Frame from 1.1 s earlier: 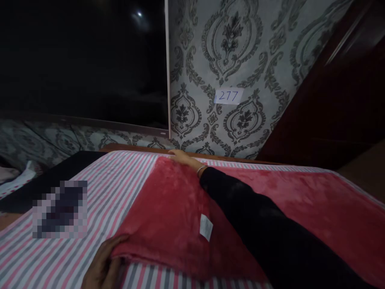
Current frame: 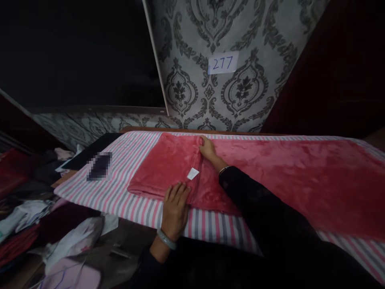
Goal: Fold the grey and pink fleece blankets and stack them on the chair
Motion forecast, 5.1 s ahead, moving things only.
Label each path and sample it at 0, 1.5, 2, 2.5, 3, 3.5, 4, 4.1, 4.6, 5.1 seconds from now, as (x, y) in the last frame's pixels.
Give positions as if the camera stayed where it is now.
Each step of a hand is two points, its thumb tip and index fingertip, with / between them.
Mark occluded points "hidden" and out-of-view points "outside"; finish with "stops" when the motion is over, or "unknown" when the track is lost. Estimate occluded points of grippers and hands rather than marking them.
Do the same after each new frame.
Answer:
pink fleece blanket: (253, 177) (237, 169) (225, 165) (235, 167) (251, 168) (256, 169) (253, 171) (252, 170) (252, 171) (244, 171)
right hand: (201, 146)/(199, 137) (201, 151)/(205, 141) (371, 180)/outside outside outside (337, 161)/(350, 153) (308, 135)/(312, 130) (310, 133)/(313, 129) (289, 151)/(285, 140) (296, 134)/(298, 127)

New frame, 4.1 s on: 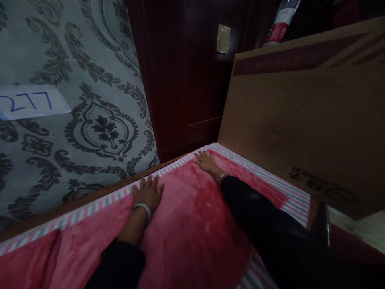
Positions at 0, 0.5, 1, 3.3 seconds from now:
pink fleece blanket: (168, 229) (166, 239) (159, 242) hidden
left hand: (161, 184)/(156, 177) (181, 195)/(180, 182) (154, 182)/(151, 175) (119, 207)/(139, 204)
right hand: (193, 158)/(194, 153) (187, 187)/(181, 174) (185, 166)/(184, 157) unknown

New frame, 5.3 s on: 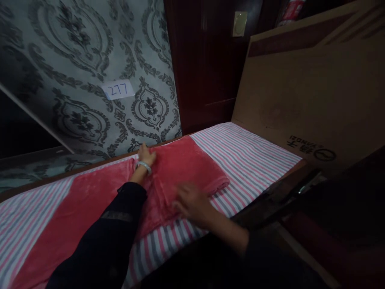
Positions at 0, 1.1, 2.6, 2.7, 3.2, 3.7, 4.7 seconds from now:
pink fleece blanket: (150, 193) (152, 200) (148, 196) (148, 197) (145, 201) (144, 200) (152, 196)
left hand: (156, 152)/(148, 144) (167, 159)/(161, 153) (132, 233)/(128, 218) (131, 233)/(127, 222) (120, 242)/(125, 226) (113, 253)/(122, 235) (134, 239)/(141, 226)

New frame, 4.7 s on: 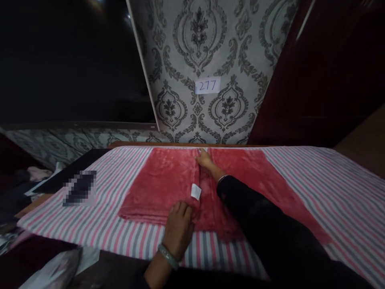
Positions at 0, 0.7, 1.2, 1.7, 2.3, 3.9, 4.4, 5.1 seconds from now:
left hand: (187, 219)/(195, 211) (191, 193)/(195, 188) (182, 188)/(185, 178) (187, 198)/(191, 183) (201, 220)/(194, 193) (201, 196)/(200, 186) (218, 149)/(214, 154) (236, 165)/(228, 152)
right hand: (197, 157)/(196, 150) (205, 187)/(197, 178) (196, 205)/(188, 190) (195, 205)/(189, 190) (223, 215)/(218, 195) (233, 231)/(221, 212) (229, 224)/(221, 211) (265, 204)/(270, 185)

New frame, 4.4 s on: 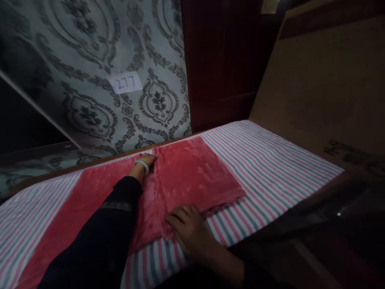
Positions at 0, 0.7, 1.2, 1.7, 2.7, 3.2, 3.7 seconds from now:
pink fleece blanket: (153, 193) (153, 196) (153, 196) (149, 199) (148, 198) (147, 201) (150, 198)
left hand: (160, 152)/(158, 159) (179, 163)/(171, 152) (173, 172)/(171, 164) (46, 249)/(40, 241) (30, 271)/(18, 266) (11, 254)/(9, 240) (53, 222)/(55, 208)
right hand: (173, 230)/(163, 221) (203, 191)/(204, 172) (207, 197)/(205, 181) (199, 199)/(197, 179) (109, 263)/(117, 221) (96, 276)/(86, 230) (91, 267)/(83, 236)

